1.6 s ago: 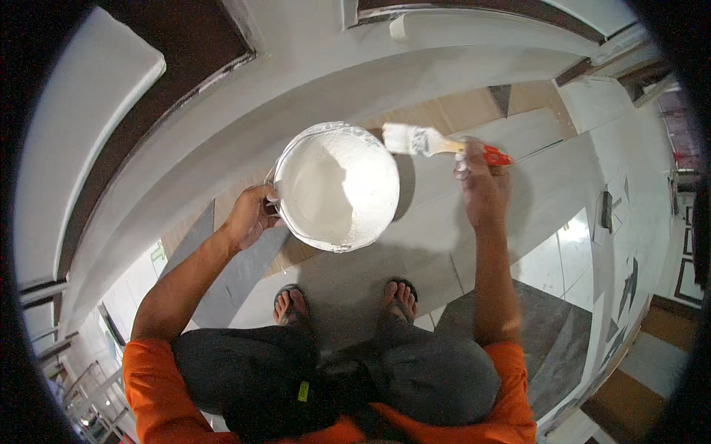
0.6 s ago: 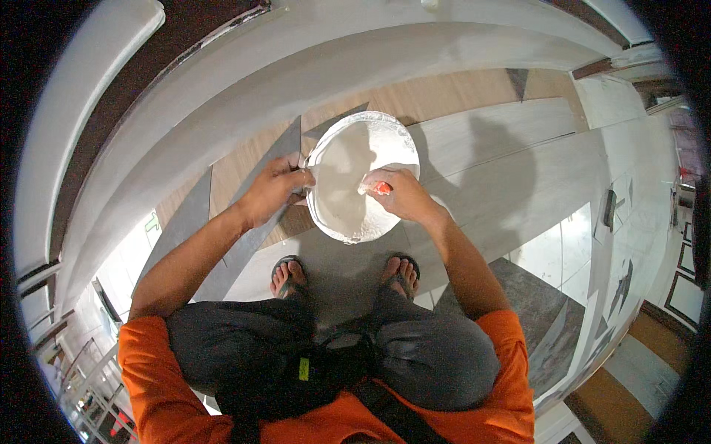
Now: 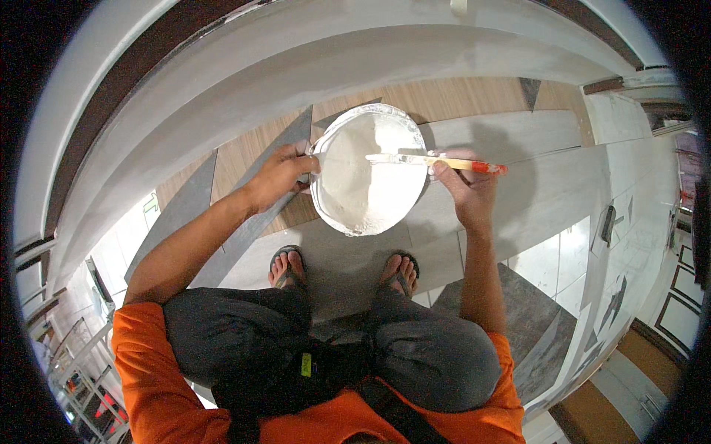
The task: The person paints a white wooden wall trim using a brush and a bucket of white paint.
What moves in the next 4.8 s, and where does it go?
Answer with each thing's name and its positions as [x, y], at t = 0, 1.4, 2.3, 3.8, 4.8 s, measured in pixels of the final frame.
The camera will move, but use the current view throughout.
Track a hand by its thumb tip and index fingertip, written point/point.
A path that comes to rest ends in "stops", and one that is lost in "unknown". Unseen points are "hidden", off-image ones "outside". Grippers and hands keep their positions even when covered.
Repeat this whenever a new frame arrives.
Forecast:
white paint bucket: [368, 170] [366, 170] [365, 170] [378, 158] [351, 157]
paintbrush with red-tipped wooden handle: [433, 162] [449, 158] [406, 169] [428, 187] [424, 189]
left hand: [317, 162]/[322, 160] [313, 162]/[319, 162] [308, 162]/[314, 162] [327, 144]/[336, 141] [290, 151]/[299, 154]
right hand: [436, 165]/[440, 158] [464, 161]/[469, 153] [419, 161]/[414, 164] [440, 209]/[438, 192] [436, 203]/[431, 193]

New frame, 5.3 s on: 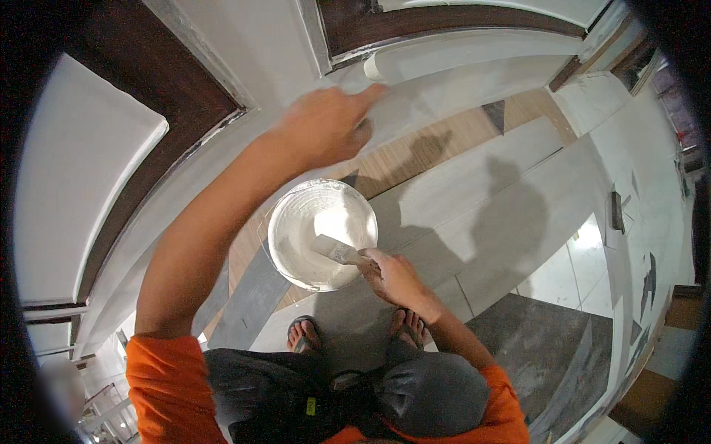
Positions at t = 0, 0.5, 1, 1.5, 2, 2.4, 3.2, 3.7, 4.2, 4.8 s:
paintbrush with red-tipped wooden handle: [355, 258] [372, 251] [375, 253] [366, 253] [368, 250] [370, 250] [367, 249] [361, 243] [332, 259] [334, 250]
left hand: [363, 128]/[376, 93] [380, 89]/[376, 73] [369, 85]/[360, 77] [345, 74]/[317, 84] [351, 83]/[316, 93] [383, 71]/[344, 82] [349, 75]/[321, 80] [330, 117]/[293, 136] [250, 249]/[244, 257] [248, 235]/[255, 251]
right hand: [364, 264]/[366, 254] [383, 261]/[384, 248] [387, 262]/[387, 249] [377, 264]/[377, 251] [380, 261]/[381, 248] [382, 260]/[382, 247] [381, 260]/[379, 248] [376, 257]/[379, 246] [341, 268]/[343, 261] [340, 262]/[340, 256]

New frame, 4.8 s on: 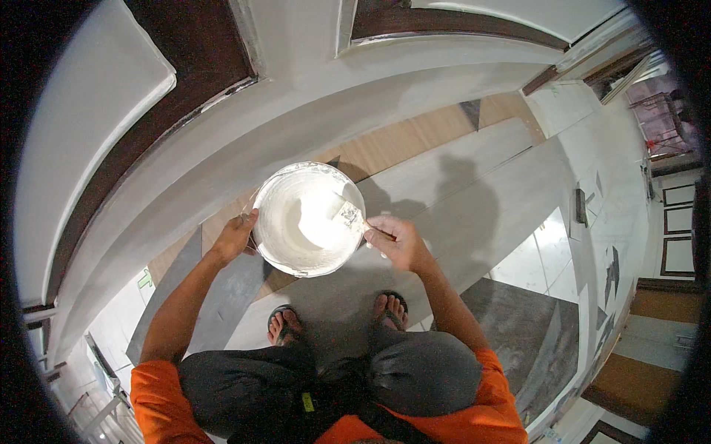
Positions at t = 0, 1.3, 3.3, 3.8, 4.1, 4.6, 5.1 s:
paintbrush with red-tipped wooden handle: [361, 223] [462, 89] [412, 104] [449, 92] [454, 105] [446, 99] [375, 106]
left hand: [255, 209]/[256, 230] [264, 199]/[274, 230] [265, 197]/[284, 230] [269, 195]/[284, 227] [274, 191]/[288, 222] [265, 193]/[279, 214] [265, 195]/[279, 214]
right hand: [369, 235]/[366, 230] [457, 98]/[459, 91] [410, 123]/[414, 102] [442, 106]/[446, 97] [450, 121]/[450, 109] [438, 120]/[442, 105] [395, 129]/[393, 112]

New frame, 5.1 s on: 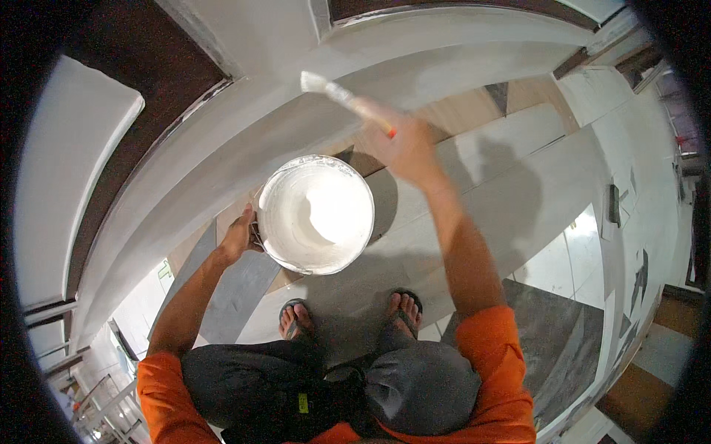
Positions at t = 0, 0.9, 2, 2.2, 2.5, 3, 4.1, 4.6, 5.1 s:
paintbrush with red-tipped wooden handle: [348, 101] [364, 97] [421, 73] [330, 102] [386, 85] [510, 65] [443, 81] [541, 57] [458, 61]
left hand: [247, 203]/[267, 219] [250, 204]/[270, 221] [247, 205]/[265, 221] [250, 203]/[266, 219] [254, 203]/[272, 217] [269, 195]/[284, 211] [273, 190]/[290, 202] [274, 189]/[290, 203] [264, 197]/[280, 210]
right hand: [373, 127]/[372, 106] [383, 124]/[382, 106] [418, 104]/[430, 82] [339, 141]/[344, 103] [411, 112]/[407, 91] [504, 89]/[508, 78] [465, 103]/[462, 83] [536, 72]/[542, 64] [458, 98]/[465, 67]

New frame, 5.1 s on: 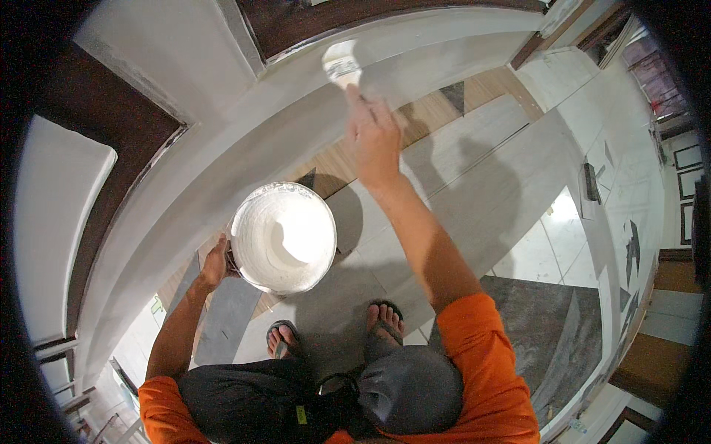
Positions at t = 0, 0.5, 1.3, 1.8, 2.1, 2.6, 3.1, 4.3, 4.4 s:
white paint bucket: [283, 238] [277, 242] [270, 250] [255, 267] [252, 270] [241, 285] [254, 282] [245, 280] [245, 279]
paintbrush with red-tipped wooden handle: [349, 83] [422, 65] [286, 120] [244, 208] [274, 249] [260, 269] [274, 270] [260, 261] [260, 259]
left hand: [221, 233]/[240, 242] [214, 238]/[236, 249] [207, 247]/[228, 256] [198, 261]/[217, 262] [209, 269]/[220, 266] [212, 284]/[218, 278] [227, 284]/[229, 279] [203, 270]/[213, 267] [203, 269]/[214, 267]
right hand: [356, 118]/[355, 87] [413, 84]/[422, 76] [287, 143]/[301, 120] [258, 231]/[261, 215] [278, 256]/[291, 245] [271, 270]/[272, 265] [288, 273]/[284, 271] [275, 262]/[273, 250] [276, 260]/[273, 249]

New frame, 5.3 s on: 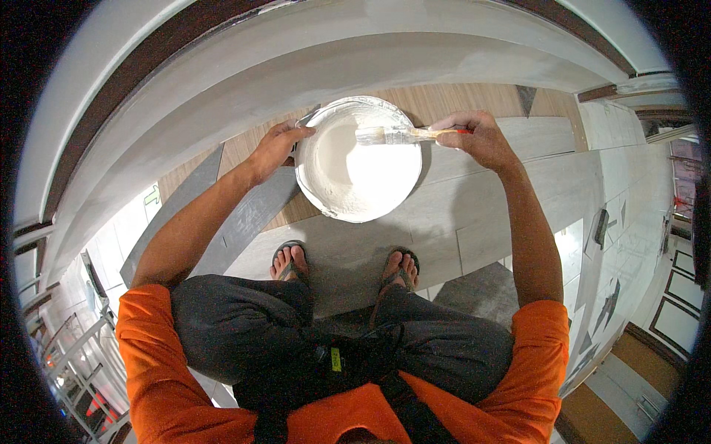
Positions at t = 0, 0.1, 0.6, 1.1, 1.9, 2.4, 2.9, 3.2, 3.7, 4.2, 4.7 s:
white paint bucket: [358, 159] [357, 159] [356, 158] [358, 159] [411, 173] [443, 137] [519, 139] [480, 135] [470, 135] [489, 145] [463, 107]
paintbrush with red-tipped wooden handle: [413, 134] [413, 134] [411, 131] [412, 134] [436, 175] [469, 140] [540, 143] [496, 146] [496, 148] [502, 153] [471, 111]
left hand: [311, 126]/[311, 133] [310, 126]/[311, 133] [309, 128]/[308, 137] [308, 129]/[308, 136] [364, 138]/[369, 143] [405, 107]/[409, 115] [490, 101]/[482, 110] [448, 110]/[450, 116] [440, 110]/[447, 117] [472, 123]/[476, 130] [448, 94]/[451, 99]
right hand: [440, 142]/[435, 130] [439, 141]/[434, 130] [435, 138]/[431, 130] [437, 138]/[432, 133] [451, 187]/[454, 189] [485, 155]/[484, 157] [549, 159]/[544, 157] [505, 157]/[504, 158] [499, 157]/[503, 156] [501, 161]/[505, 159] [475, 118]/[475, 114]

